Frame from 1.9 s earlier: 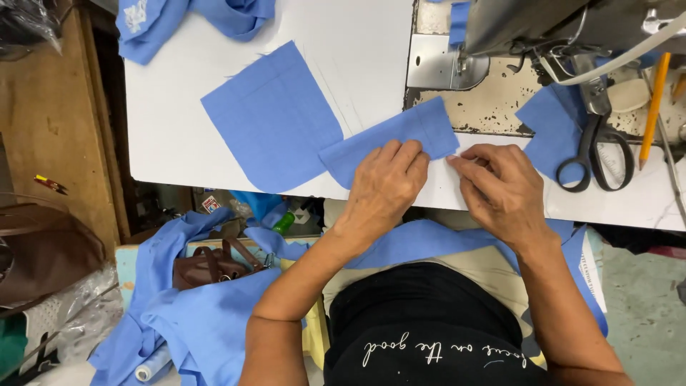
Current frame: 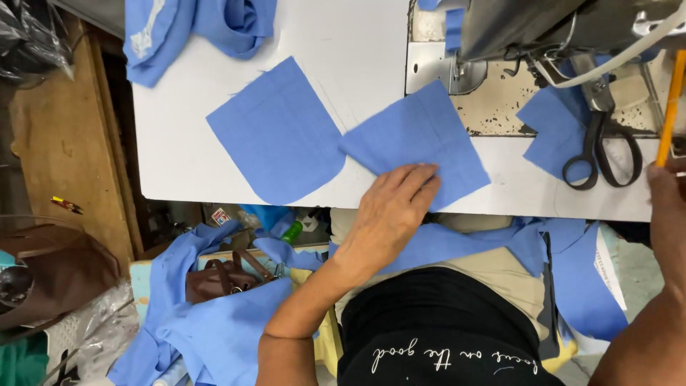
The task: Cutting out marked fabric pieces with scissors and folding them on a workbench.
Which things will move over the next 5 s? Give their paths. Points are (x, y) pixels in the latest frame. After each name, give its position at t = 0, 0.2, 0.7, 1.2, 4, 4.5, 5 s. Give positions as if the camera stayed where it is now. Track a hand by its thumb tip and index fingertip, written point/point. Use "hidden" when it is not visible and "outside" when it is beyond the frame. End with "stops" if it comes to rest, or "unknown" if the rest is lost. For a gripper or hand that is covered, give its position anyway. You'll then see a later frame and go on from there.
blue fabric pocket piece: (418, 145) (425, 150) (414, 151) (414, 143) (428, 150) (364, 154) (384, 229)
yellow pencil: (671, 107) (630, 164) (551, 178) (529, 166) (675, 121) hidden hidden
blue garment with white print: (195, 30) (195, 30) (195, 30) (195, 30) (202, 13) (78, 128) (190, 128)
left hand: (424, 198)/(435, 178) (427, 192)/(442, 176) (432, 191)/(446, 171) (440, 178)/(445, 164) (169, 8)/outside (114, 80)/(93, 95) unknown
right hand: (655, 162)/(657, 169) (585, 212)/(600, 190) (476, 159)/(482, 154) (464, 152)/(459, 154) (475, 160)/(469, 157) (311, 106)/(313, 37) (347, 196)/(344, 194)

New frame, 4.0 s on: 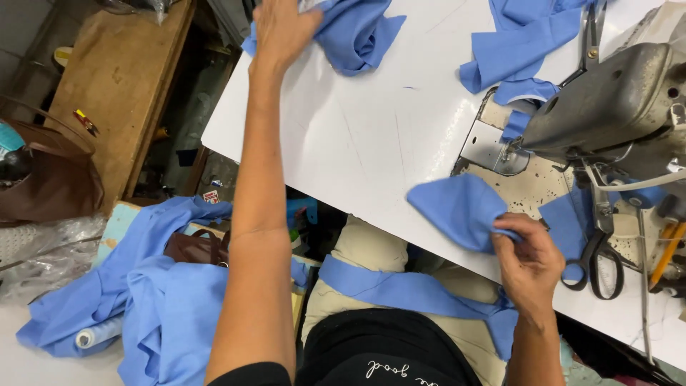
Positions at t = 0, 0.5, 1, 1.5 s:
blue fabric pocket piece: (463, 209) (414, 190) (418, 253) (501, 351)
blue garment with white print: (341, 32) (310, 62) (344, 96) (379, 130)
left hand: (309, 17)/outside (295, 47)/(276, 50) unknown
right hand: (499, 231)/(497, 227) (391, 134)/(415, 86) (397, 214)/(393, 212) (479, 303)/(481, 304)

